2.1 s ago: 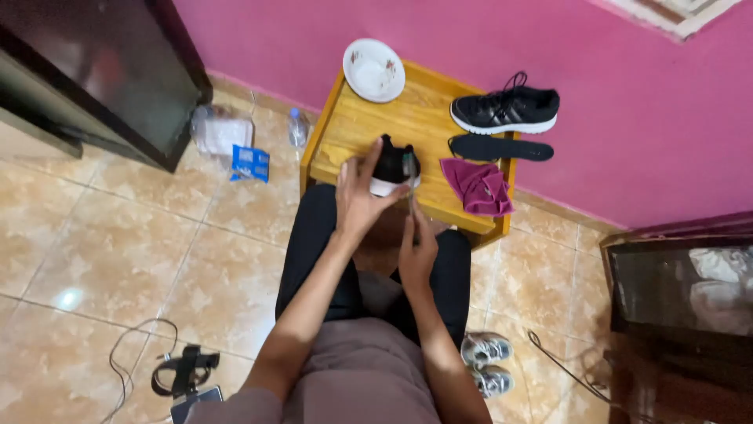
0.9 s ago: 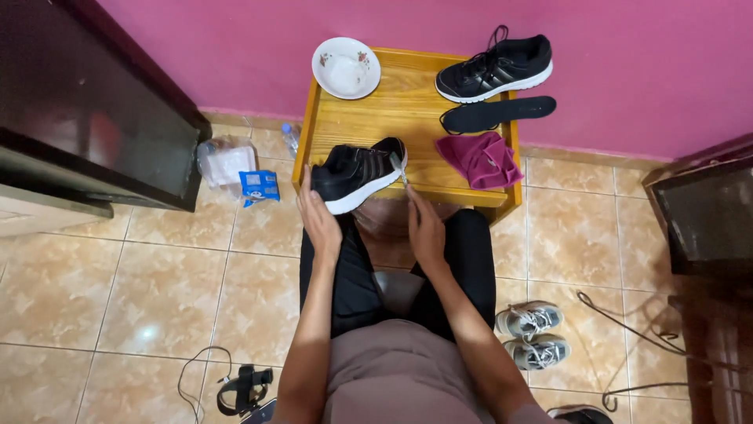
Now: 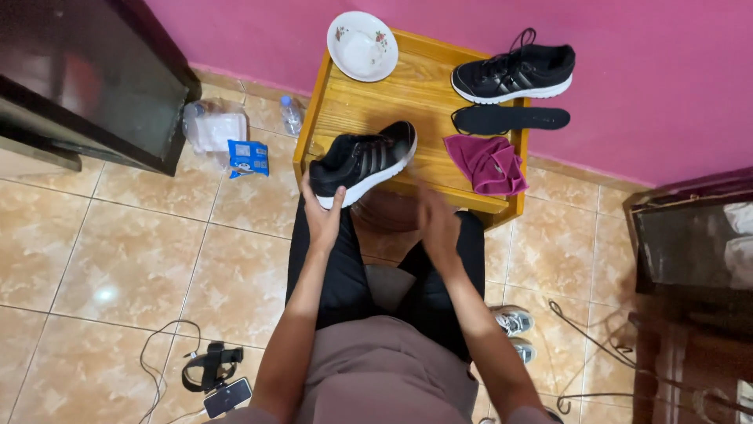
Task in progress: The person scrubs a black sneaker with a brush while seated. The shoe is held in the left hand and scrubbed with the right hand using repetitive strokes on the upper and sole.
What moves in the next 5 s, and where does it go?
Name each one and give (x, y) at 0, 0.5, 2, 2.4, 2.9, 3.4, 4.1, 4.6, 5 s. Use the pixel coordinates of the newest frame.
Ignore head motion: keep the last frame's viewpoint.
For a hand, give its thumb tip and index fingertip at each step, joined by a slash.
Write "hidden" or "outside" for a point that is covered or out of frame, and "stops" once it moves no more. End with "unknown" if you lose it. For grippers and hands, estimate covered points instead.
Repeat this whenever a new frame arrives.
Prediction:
black sneaker with white sole: (362, 163) (366, 165) (377, 171) (374, 170) (371, 170) (369, 166) (367, 161) stops
toothbrush with teal bristles: (412, 168) (403, 179) (419, 188) (430, 169) (421, 184) (405, 180) (362, 190) (360, 203) (383, 182)
left hand: (343, 185)/(309, 166) (346, 188)/(312, 160) (366, 200)/(335, 159) (361, 195)/(327, 159) (358, 192)/(323, 157) (351, 188)/(316, 161) (341, 187)/(310, 168) (336, 188)/(311, 169) (324, 189)/(309, 169)
right hand: (423, 204)/(420, 189) (413, 207)/(407, 188) (423, 202)/(423, 195) (436, 195)/(435, 177) (423, 211)/(424, 193) (408, 204)/(408, 185) (380, 220)/(370, 201) (376, 223)/(374, 204) (390, 211)/(388, 190)

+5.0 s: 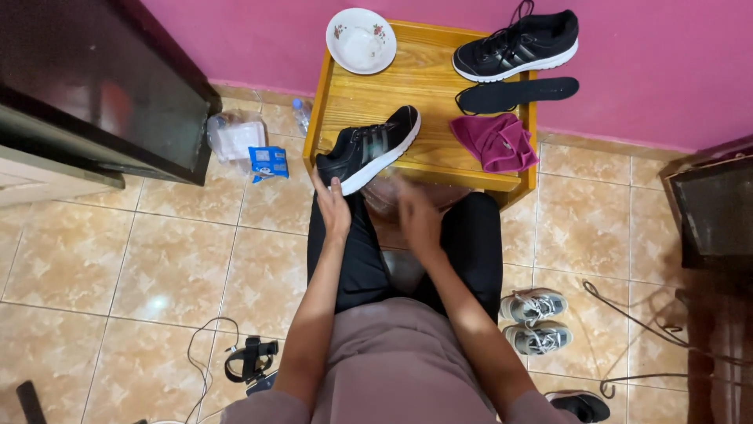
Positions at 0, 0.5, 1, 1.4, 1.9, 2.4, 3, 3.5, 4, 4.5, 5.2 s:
black sneaker with white sole: (368, 148) (366, 149) (366, 149) (364, 148) (372, 152) (407, 140) (400, 137) (379, 149) (377, 149) (381, 156) (388, 160)
toothbrush with teal bristles: (386, 167) (356, 186) (353, 185) (339, 190) (357, 188) (419, 142) (412, 175) (400, 167) (420, 149) (403, 158) (427, 176)
left hand: (332, 179)/(317, 162) (324, 177)/(306, 154) (327, 178)/(308, 152) (327, 179)/(306, 153) (339, 179)/(319, 151) (417, 154)/(404, 112) (388, 154)/(372, 113) (335, 178)/(320, 149) (366, 177)/(319, 154) (363, 184)/(319, 152) (374, 196)/(343, 153)
right hand: (395, 194)/(391, 174) (377, 213)/(367, 195) (376, 205)/(362, 188) (359, 215)/(345, 199) (375, 213)/(363, 195) (426, 182)/(422, 158) (423, 202)/(419, 183) (406, 195)/(402, 176) (428, 176)/(424, 154) (410, 182)/(406, 179) (433, 201)/(428, 180)

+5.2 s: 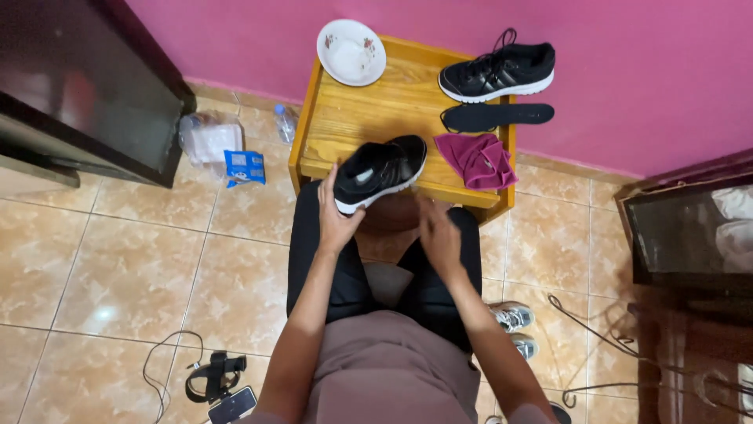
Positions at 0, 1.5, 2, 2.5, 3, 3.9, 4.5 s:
black sneaker with white sole: (379, 172) (376, 169) (376, 170) (377, 167) (378, 166) (372, 157) (372, 156)
toothbrush with teal bristles: (415, 190) (424, 163) (428, 160) (430, 164) (424, 164) (369, 183) (364, 191)
left hand: (363, 207)/(334, 162) (358, 205)/(329, 161) (357, 204)/(329, 161) (359, 204)/(329, 162) (362, 203)/(328, 161) (359, 188)/(311, 156) (359, 191)/(312, 159)
right hand: (420, 214)/(416, 194) (424, 178)/(426, 163) (429, 178)/(431, 163) (428, 182)/(431, 165) (423, 184)/(427, 166) (385, 211)/(375, 189) (380, 215)/(369, 197)

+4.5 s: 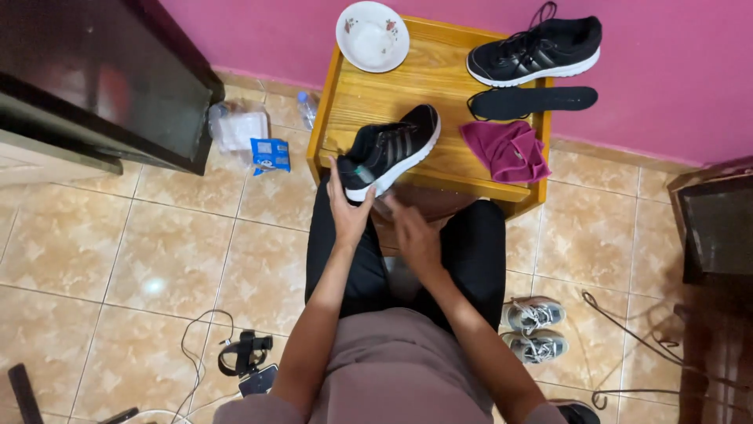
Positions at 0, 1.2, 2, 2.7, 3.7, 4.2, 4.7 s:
black sneaker with white sole: (388, 151) (385, 149) (398, 161) (400, 163) (378, 157) (374, 158) (377, 151)
toothbrush with teal bristles: (378, 188) (413, 172) (429, 170) (444, 154) (384, 172) (379, 181) (367, 190)
left hand: (374, 187)/(326, 154) (370, 180)/(324, 154) (379, 197)/(347, 159) (382, 199)/(356, 161) (356, 181)/(315, 152) (358, 183)/(316, 157) (346, 178)/(322, 155)
right hand: (394, 214)/(383, 195) (421, 198)/(419, 180) (432, 201)/(430, 184) (447, 175)/(449, 159) (395, 202)/(388, 183) (392, 209)/(386, 187) (382, 219)/(372, 199)

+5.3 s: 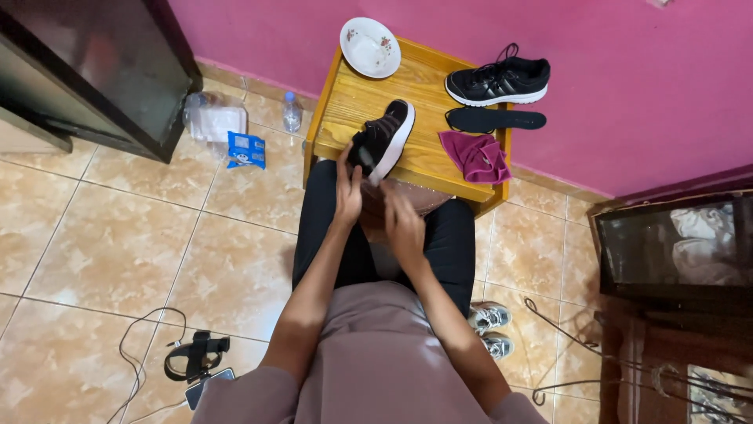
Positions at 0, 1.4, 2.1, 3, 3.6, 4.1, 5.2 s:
black sneaker with white sole: (382, 139) (386, 136) (397, 147) stops
toothbrush with teal bristles: (375, 173) (388, 168) (425, 168) (442, 155) (437, 169) (444, 156) (433, 169)
left hand: (357, 165)/(351, 143) (369, 156)/(327, 127) (381, 176)/(352, 136) (386, 178)/(371, 140) (383, 177)/(361, 139) (382, 178)/(358, 139) (385, 177)/(371, 140)
right hand: (383, 198)/(378, 184) (405, 200)/(397, 178) (427, 188)/(426, 176) (442, 174)/(442, 160) (436, 187)/(437, 180) (441, 175)/(445, 162) (435, 192)/(435, 175)

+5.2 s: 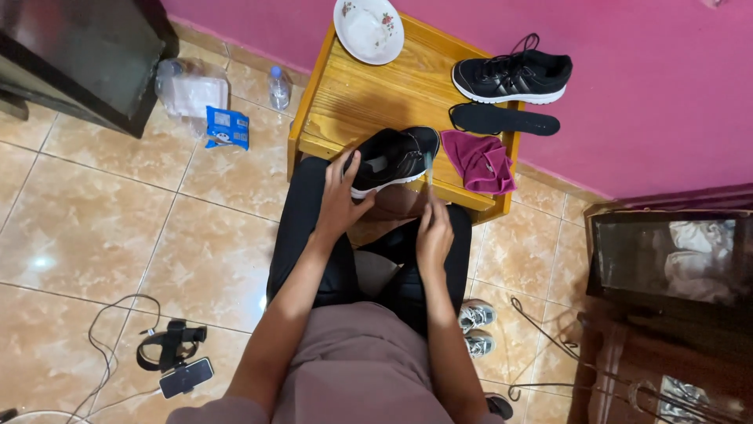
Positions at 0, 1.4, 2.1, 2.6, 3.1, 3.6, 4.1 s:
black sneaker with white sole: (393, 160) (382, 153) (427, 161) (430, 160) (421, 157) (383, 149) (382, 146)
toothbrush with teal bristles: (428, 179) (371, 177) (429, 167) (443, 165) (437, 172) (399, 166) (387, 167)
left hand: (373, 189)/(359, 148) (370, 176)/(322, 133) (414, 204)/(421, 132) (421, 200)/(420, 129) (412, 192)/(397, 122) (360, 192)/(331, 125) (350, 189)/(321, 134)
right hand: (429, 205)/(430, 186) (382, 207)/(379, 186) (430, 207)/(431, 190) (443, 205)/(446, 186) (436, 203)/(435, 184) (411, 200)/(406, 180) (393, 201)/(390, 180)

